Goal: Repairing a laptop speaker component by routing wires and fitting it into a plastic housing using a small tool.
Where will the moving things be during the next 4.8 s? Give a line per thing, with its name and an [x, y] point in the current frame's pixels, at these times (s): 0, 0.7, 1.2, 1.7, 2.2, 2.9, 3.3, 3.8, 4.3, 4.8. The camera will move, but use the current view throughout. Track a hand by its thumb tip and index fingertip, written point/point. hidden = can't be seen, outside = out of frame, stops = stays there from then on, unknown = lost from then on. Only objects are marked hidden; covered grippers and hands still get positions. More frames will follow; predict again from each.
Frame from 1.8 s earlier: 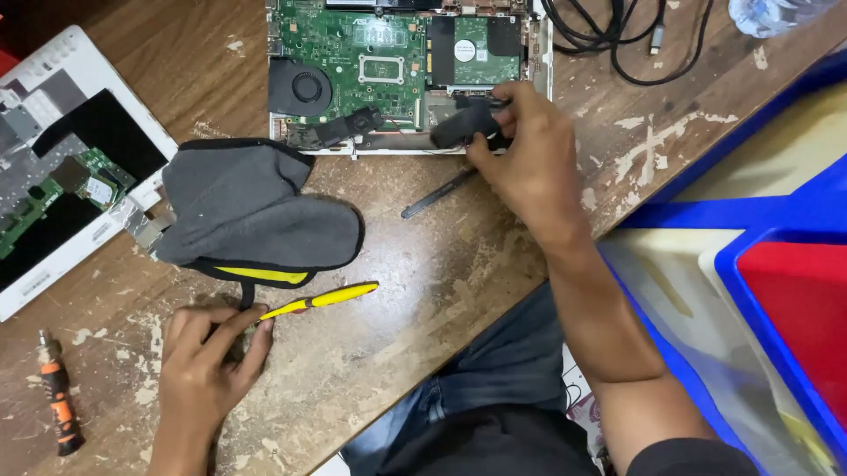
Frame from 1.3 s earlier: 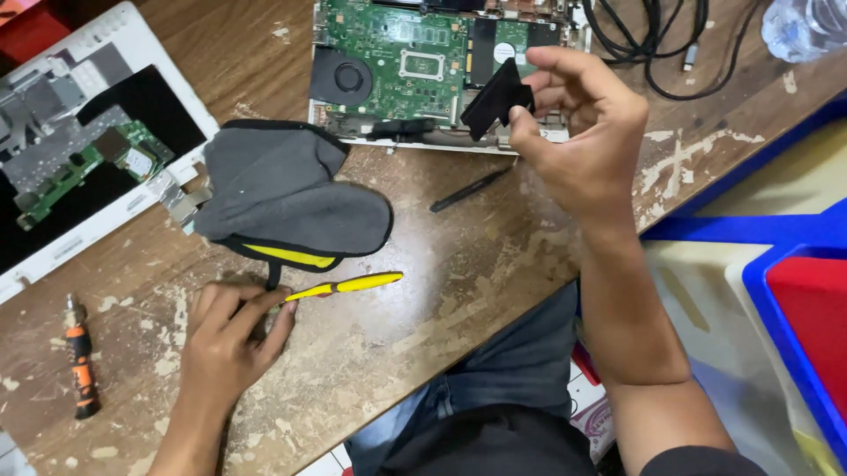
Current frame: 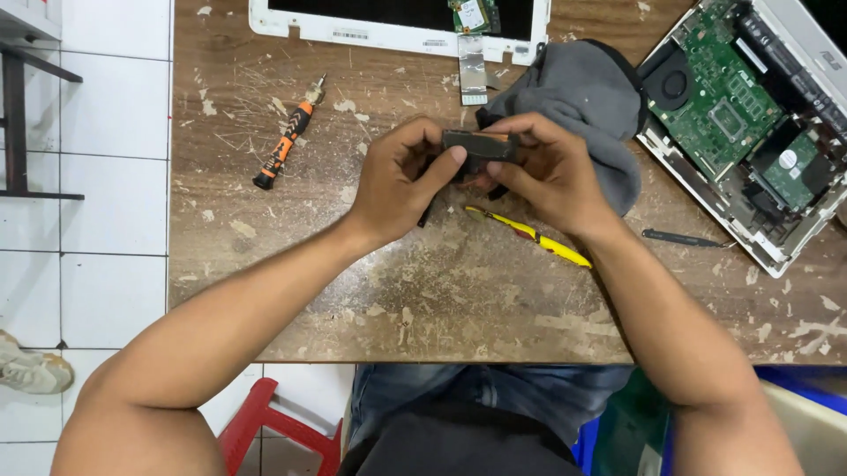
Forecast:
black L-shaped speaker module: [478, 147] [476, 144] [474, 136] [475, 132] [480, 154] [478, 170] [480, 182] [478, 186] [475, 192] [473, 196]
narrow black speaker module: [425, 214] [405, 237] stops
left hand: [461, 152]/[452, 161] [461, 158]/[468, 143] [459, 159]/[458, 105] [451, 151]/[447, 94] [468, 161]/[467, 124] [474, 181]/[475, 138] [480, 194]/[477, 149] [478, 186]/[480, 147] [474, 184]/[480, 152] [479, 192]/[484, 159]
right hand: [490, 169]/[486, 126] [500, 153]/[494, 131] [504, 149]/[501, 116] [503, 154]/[501, 127] [487, 160]/[492, 121] [482, 165]/[477, 151] [478, 166]/[477, 158] [484, 159]/[473, 156] [489, 168]/[479, 167] [478, 178]/[475, 173]

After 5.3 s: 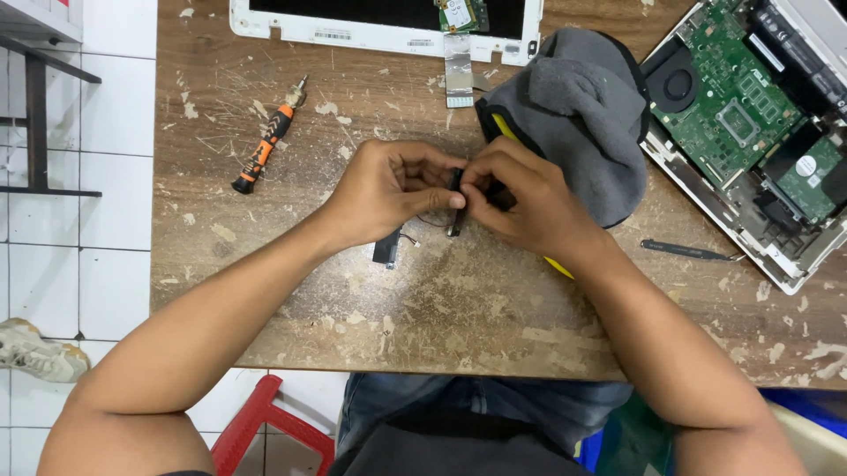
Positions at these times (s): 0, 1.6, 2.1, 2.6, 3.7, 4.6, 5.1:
black L-shaped speaker module: [457, 204] [459, 190] [467, 178] [465, 166] [469, 170] [505, 176] [497, 192]
narrow black speaker module: [386, 247] [386, 247] [386, 247] [386, 247] [386, 247] [412, 197] [417, 157]
left hand: [462, 204]/[467, 167] [455, 190]/[462, 163] [442, 169]/[450, 153] [436, 161]/[437, 140] [432, 170]/[450, 132] [432, 221]/[450, 187] [440, 188]/[432, 133]
right hand: [460, 186]/[463, 182] [495, 164]/[503, 168] unknown

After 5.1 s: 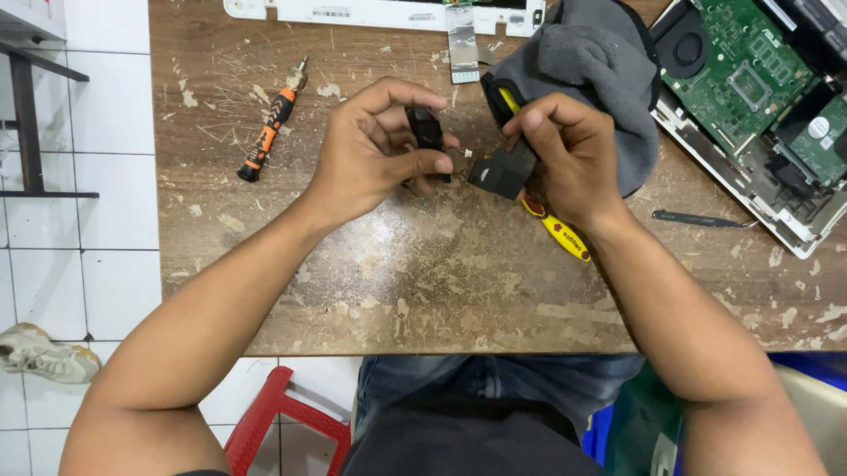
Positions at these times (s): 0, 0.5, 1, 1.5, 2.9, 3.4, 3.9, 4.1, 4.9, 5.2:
black L-shaped speaker module: [506, 169] [512, 168] [492, 199] [476, 216] stops
narrow black speaker module: [426, 135] [413, 144] [432, 133] [411, 131] [421, 137] [429, 157] [433, 162] [432, 161] [404, 116] [409, 125]
gray and yellow cloth: [582, 74] [582, 74] [582, 74] [582, 74] [583, 57] [555, 54] [545, 61] stops
left hand: [451, 166]/[441, 109] [420, 112]/[444, 93] [433, 122]/[442, 108] [445, 141]/[432, 137] [451, 141]/[435, 147] [466, 162]/[453, 154] [465, 161]/[456, 161] [467, 163]/[455, 161] [429, 117]/[416, 131] [436, 125]/[420, 140]
right hand: [527, 113]/[510, 131] [525, 109]/[509, 121] [485, 161]/[487, 159] [564, 110]/[587, 132] [586, 149]/[605, 122] [495, 160]/[518, 152] [483, 174]/[490, 174] [481, 178]/[487, 184] [504, 191]/[528, 195] [509, 188]/[529, 192]

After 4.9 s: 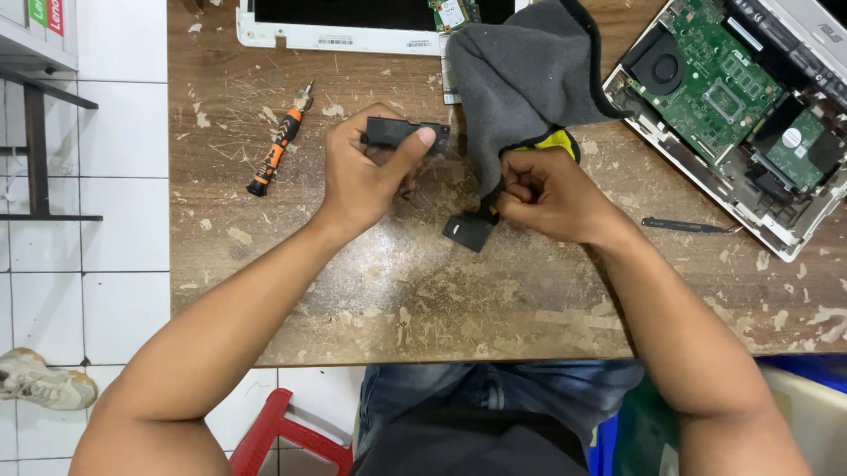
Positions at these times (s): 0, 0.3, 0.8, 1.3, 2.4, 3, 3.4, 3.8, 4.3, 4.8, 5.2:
narrow black speaker module: [404, 134] [409, 141] [432, 171] [424, 159] [434, 165] [436, 180] [438, 174] [406, 137] [400, 121] [391, 113] [402, 128]
left hand: [428, 133]/[415, 147] [434, 141]/[419, 155] [460, 174]/[446, 175] [450, 162]/[435, 166] [460, 171]/[447, 171] [470, 181]/[455, 183] [468, 181]/[457, 177] [429, 138]/[421, 146] [419, 119]/[423, 127] [404, 113]/[419, 119] [418, 132]/[432, 136]
right hand: [500, 202]/[522, 205] [504, 199]/[523, 202] [482, 190]/[496, 199] [481, 189]/[516, 202] [479, 190]/[499, 203] [481, 193]/[504, 208] [493, 200]/[518, 205] [501, 199]/[527, 204] [495, 196]/[528, 202] [487, 202]/[526, 207] [486, 214]/[523, 214]

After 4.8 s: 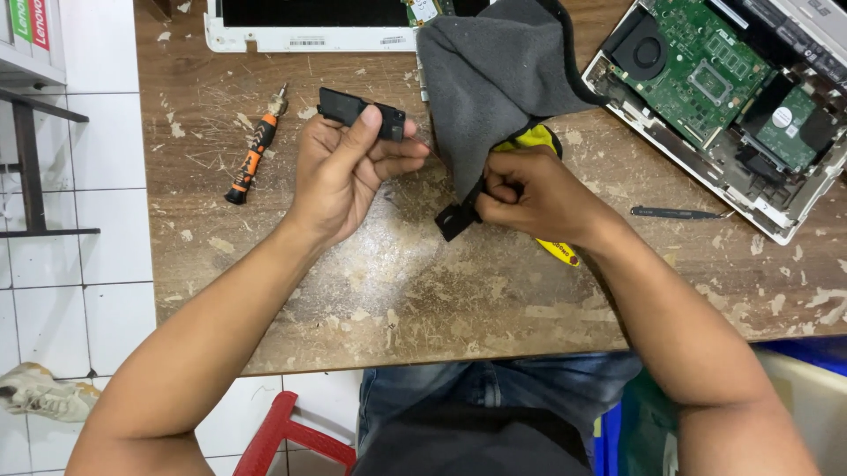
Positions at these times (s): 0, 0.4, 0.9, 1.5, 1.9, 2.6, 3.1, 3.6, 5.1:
black L-shaped speaker module: [457, 219] [457, 219] [457, 219] [457, 219] [457, 219] [457, 219] [457, 219] [457, 219] [442, 195]
narrow black speaker module: [361, 114] [374, 129] [364, 116] [400, 148] [415, 157] [421, 171] [419, 170] [389, 140] [380, 176]
gray and yellow cloth: [496, 82] [491, 84] [491, 83] [495, 85] [490, 82] [472, 97] [468, 97] [470, 96] [473, 92]
left hand: [375, 114]/[392, 119] [390, 132]/[406, 136] [380, 118]/[390, 122] [428, 160]/[425, 161] [437, 169]/[448, 165] [453, 175]/[451, 165] [450, 175]/[449, 170] [415, 144]/[417, 155] [450, 202]/[450, 158]
right hand: [469, 199]/[508, 203] [469, 211]/[506, 210] [473, 207]/[504, 208] [482, 188]/[480, 182] [470, 164]/[468, 166] [450, 190]/[445, 179] [459, 194]/[466, 199] [472, 190]/[488, 200] [475, 180]/[478, 185]

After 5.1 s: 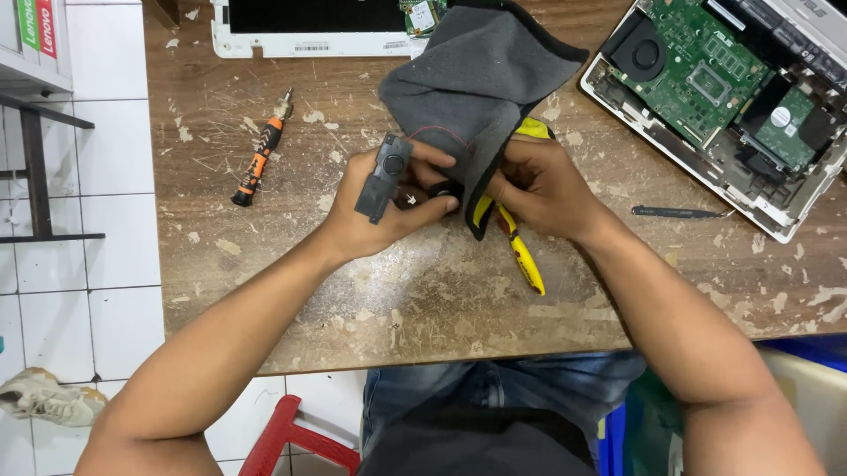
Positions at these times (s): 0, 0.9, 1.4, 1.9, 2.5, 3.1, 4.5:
black L-shaped speaker module: [446, 193] [447, 191] [445, 193] [449, 190] [448, 195] [461, 251] [463, 253]
narrow black speaker module: [384, 177] [384, 175] [389, 169] [394, 174] [395, 175] [431, 201] [424, 179]
left hand: [453, 203]/[453, 159] [449, 194]/[446, 164] [450, 196]/[446, 161] [454, 196]/[447, 166] [453, 199]/[451, 169] [459, 243]/[465, 209] [452, 184]/[448, 210]
right hand: [478, 181]/[480, 186] [481, 184]/[487, 187] [475, 194]/[493, 197] [483, 186]/[487, 188] [480, 184]/[491, 189] [484, 181]/[490, 178] [472, 178]/[463, 174]

